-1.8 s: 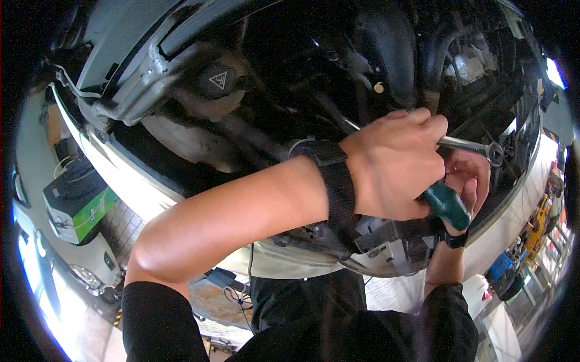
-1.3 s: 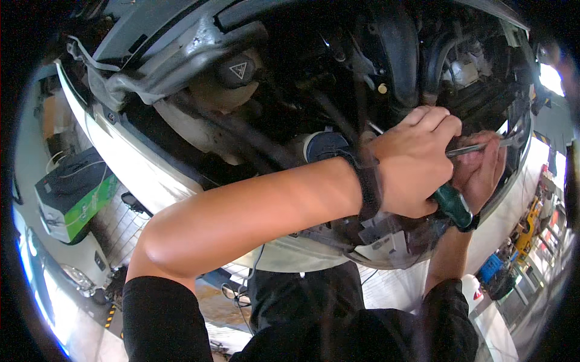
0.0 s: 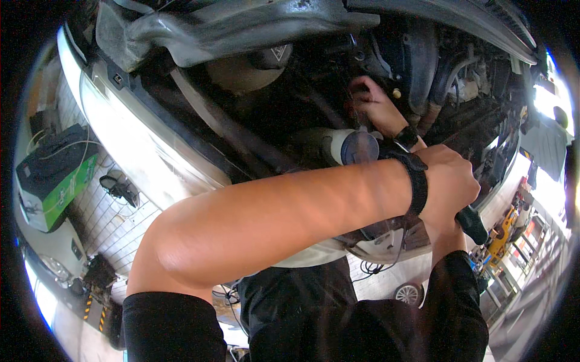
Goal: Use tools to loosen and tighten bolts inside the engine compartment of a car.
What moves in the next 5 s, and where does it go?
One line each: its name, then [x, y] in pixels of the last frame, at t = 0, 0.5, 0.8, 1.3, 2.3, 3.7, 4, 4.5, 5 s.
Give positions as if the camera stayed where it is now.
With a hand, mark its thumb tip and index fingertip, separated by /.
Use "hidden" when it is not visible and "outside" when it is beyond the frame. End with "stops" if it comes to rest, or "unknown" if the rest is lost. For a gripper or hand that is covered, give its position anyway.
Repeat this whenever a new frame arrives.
silver combination wrench: [355, 92] [347, 85] [337, 83] [339, 82] [341, 80] [335, 84] [341, 80] [340, 79] [335, 83]
left hand: [443, 214]/[439, 195] [442, 217]/[444, 199] [440, 212]/[443, 196] [441, 216]/[441, 198] [444, 216]/[445, 192] [440, 211]/[440, 197] [444, 220]/[442, 199] [450, 219]/[447, 198] [447, 224]/[445, 204]
right hand: [352, 106]/[346, 87] [355, 101]/[349, 78] [353, 100]/[343, 70] [350, 101]/[332, 71] [359, 96]/[345, 73] [350, 99]/[336, 74] [361, 93]/[344, 76] [360, 98]/[344, 78] [355, 102]/[338, 84]

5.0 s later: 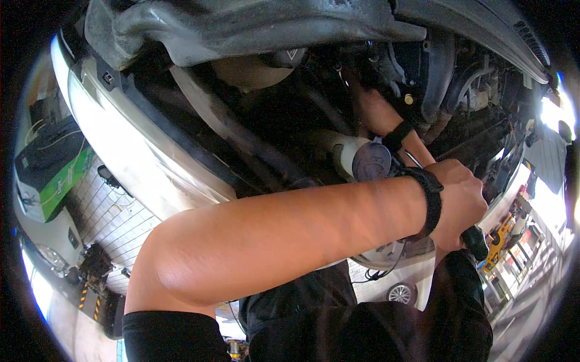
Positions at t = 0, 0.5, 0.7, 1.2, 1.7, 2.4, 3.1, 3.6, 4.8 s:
silver combination wrench: [346, 82] [352, 79] [343, 79] [362, 76] [353, 79] [357, 80] [362, 77] [354, 83] [356, 82]
right hand: [366, 104]/[349, 84] [374, 98]/[364, 87] [362, 103]/[349, 90] [378, 100]/[366, 73] [367, 102]/[360, 76] [368, 101]/[364, 87] [372, 97]/[371, 92] [362, 103]/[358, 92] [365, 101]/[361, 88]

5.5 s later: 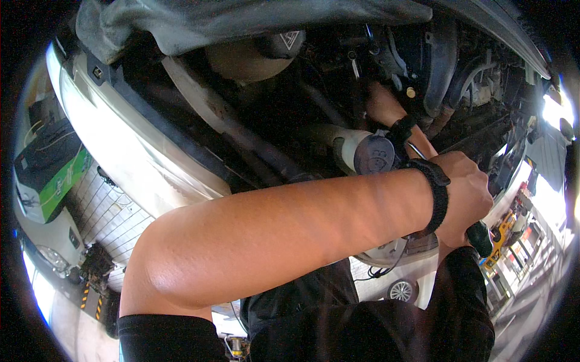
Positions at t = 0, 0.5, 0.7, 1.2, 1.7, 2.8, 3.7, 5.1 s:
right hand: [368, 95]/[362, 82] [374, 92]/[373, 79] [375, 92]/[373, 83] [371, 96]/[368, 86] [369, 95]/[364, 86] [369, 98]/[367, 92] [377, 93]/[374, 83] [367, 98]/[361, 91]

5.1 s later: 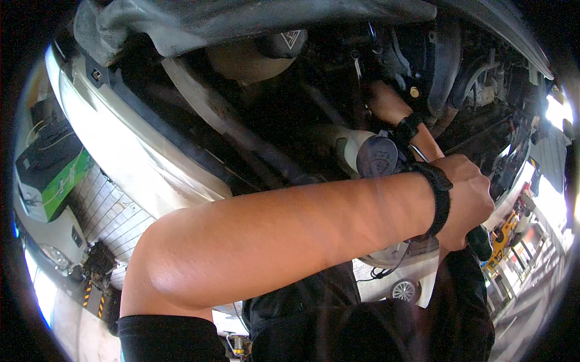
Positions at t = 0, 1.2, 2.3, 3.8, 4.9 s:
silver combination wrench: [360, 77] [367, 73] [354, 77] [446, 313] [378, 309]
green-handled screwdriver: [477, 237] [476, 236] [473, 234] [356, 295] [319, 235]
left hand: [455, 235]/[458, 213] [454, 232]/[456, 212] [452, 234]/[455, 212] [348, 297]/[366, 295] [311, 243]/[303, 243]
right hand: [370, 98]/[364, 90] [378, 91]/[375, 83] [365, 98]/[360, 90] [437, 319]/[433, 317] [374, 313]/[374, 313]

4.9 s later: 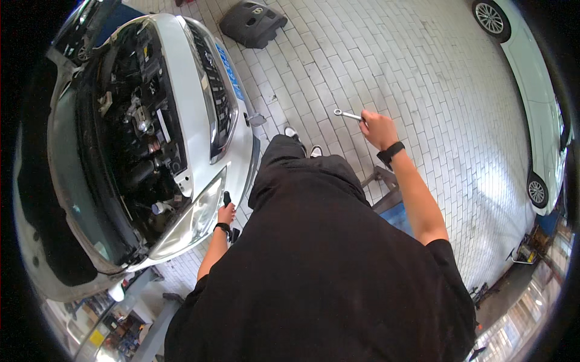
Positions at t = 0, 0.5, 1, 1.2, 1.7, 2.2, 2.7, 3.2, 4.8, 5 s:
silver combination wrench: [352, 116] [402, 140] [388, 67] [373, 43] [323, 2] outside outside outside [75, 89] [90, 81]
green-handled screwdriver: [227, 200] [247, 109] [231, 88] [233, 107] [247, 121] [260, 117] [204, 112] [211, 119] hidden [56, 120]
left hand: [232, 204]/[232, 209] [249, 114]/[247, 119] [236, 90]/[237, 98] [238, 105]/[241, 113] [253, 115]/[260, 120] [263, 110]/[272, 113] [208, 106]/[217, 109] [212, 110]/[219, 113] [40, 109]/[44, 119] [64, 103]/[69, 114]
right hand: [362, 121]/[366, 120] [399, 146]/[403, 149] [387, 72]/[391, 79] [374, 47]/[378, 52] [327, 6]/[331, 8] outside/[302, 1] outside outside [75, 76]/[79, 75] [90, 73]/[93, 73]

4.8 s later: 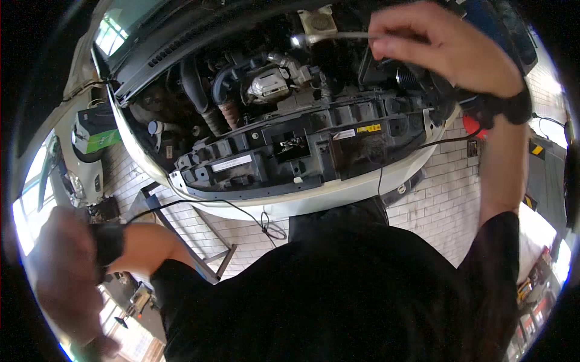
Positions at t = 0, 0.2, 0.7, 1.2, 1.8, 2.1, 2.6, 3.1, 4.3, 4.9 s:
silver combination wrench: [343, 36] [362, 59] [366, 67] [379, 78] [355, 71] [342, 78] [339, 82] [343, 94] [342, 103] [347, 102]
green-handled screwdriver: [86, 348] [128, 233] hidden hidden [261, 111] [264, 118] [261, 126] [260, 125] [275, 128] [277, 134]
left hand: [121, 326]/[107, 278] [173, 244]/[166, 209] unknown
right hand: [391, 54]/[393, 56] [381, 71]/[382, 67] [379, 74]/[382, 76] [385, 84]/[389, 86] [361, 79]/[360, 80] [342, 80]/[344, 85] [337, 81]/[339, 74] [342, 94]/[341, 86] [336, 97]/[342, 98] [333, 102]/[340, 101]

